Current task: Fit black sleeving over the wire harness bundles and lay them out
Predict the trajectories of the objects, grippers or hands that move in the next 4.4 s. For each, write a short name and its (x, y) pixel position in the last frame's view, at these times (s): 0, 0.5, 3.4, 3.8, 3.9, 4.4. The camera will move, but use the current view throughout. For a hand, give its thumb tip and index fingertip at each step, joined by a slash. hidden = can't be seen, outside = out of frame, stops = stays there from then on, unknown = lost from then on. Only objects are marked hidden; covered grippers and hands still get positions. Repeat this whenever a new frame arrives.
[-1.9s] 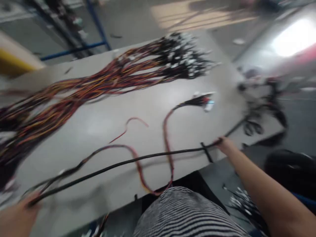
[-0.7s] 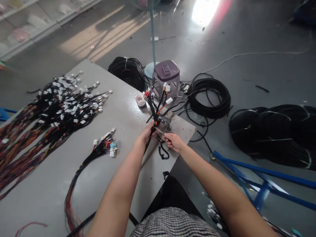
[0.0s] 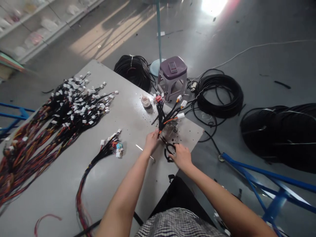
black-sleeved wire harness: (159, 132) (154, 138) hidden hidden hidden hidden
wire harness with white and teal connectors: (82, 183) (82, 183) (98, 229) (135, 216) (123, 218) (138, 156)
black-handled scissors: (169, 149) (177, 155) (174, 150) stops
left hand: (159, 125)/(158, 137) (154, 126)/(159, 136) (86, 187)/(84, 185) outside/(121, 232) outside (123, 178)/(129, 172)
right hand: (171, 153)/(174, 145) (172, 153)/(177, 161) unknown

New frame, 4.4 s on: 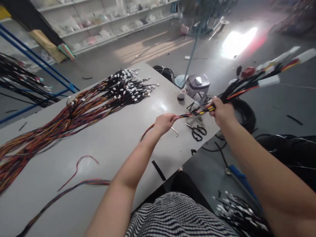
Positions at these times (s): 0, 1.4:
wire harness with white and teal connectors: (180, 117) (192, 111)
left hand: (178, 118)/(177, 121) (191, 112)/(194, 113)
right hand: (210, 97)/(210, 105) (178, 130)/(175, 130)

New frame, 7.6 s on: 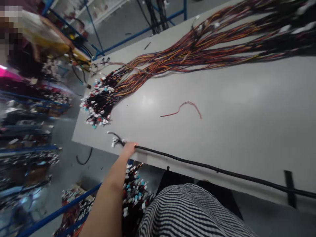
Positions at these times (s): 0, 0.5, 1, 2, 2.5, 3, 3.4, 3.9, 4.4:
wire harness with white and teal connectors: (197, 164) (219, 148) (267, 150) outside outside outside outside outside outside

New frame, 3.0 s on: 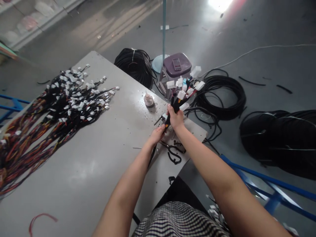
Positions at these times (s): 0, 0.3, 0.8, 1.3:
wire harness with white and teal connectors: (164, 130) (151, 152) (152, 156) (151, 159)
black-handled scissors: (173, 151) (171, 150) (179, 161) (177, 146)
left hand: (165, 122)/(166, 133) (164, 123)/(166, 134) (158, 127)/(161, 138) (159, 131)/(161, 138)

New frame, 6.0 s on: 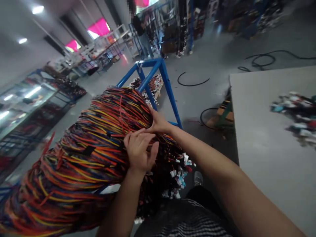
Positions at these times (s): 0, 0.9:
blue rack loaded with colored wire bundles: (109, 142) (114, 110)
left hand: (155, 143)/(155, 138) (119, 102)/(113, 99)
right hand: (141, 133)/(144, 104) (146, 69)/(147, 77)

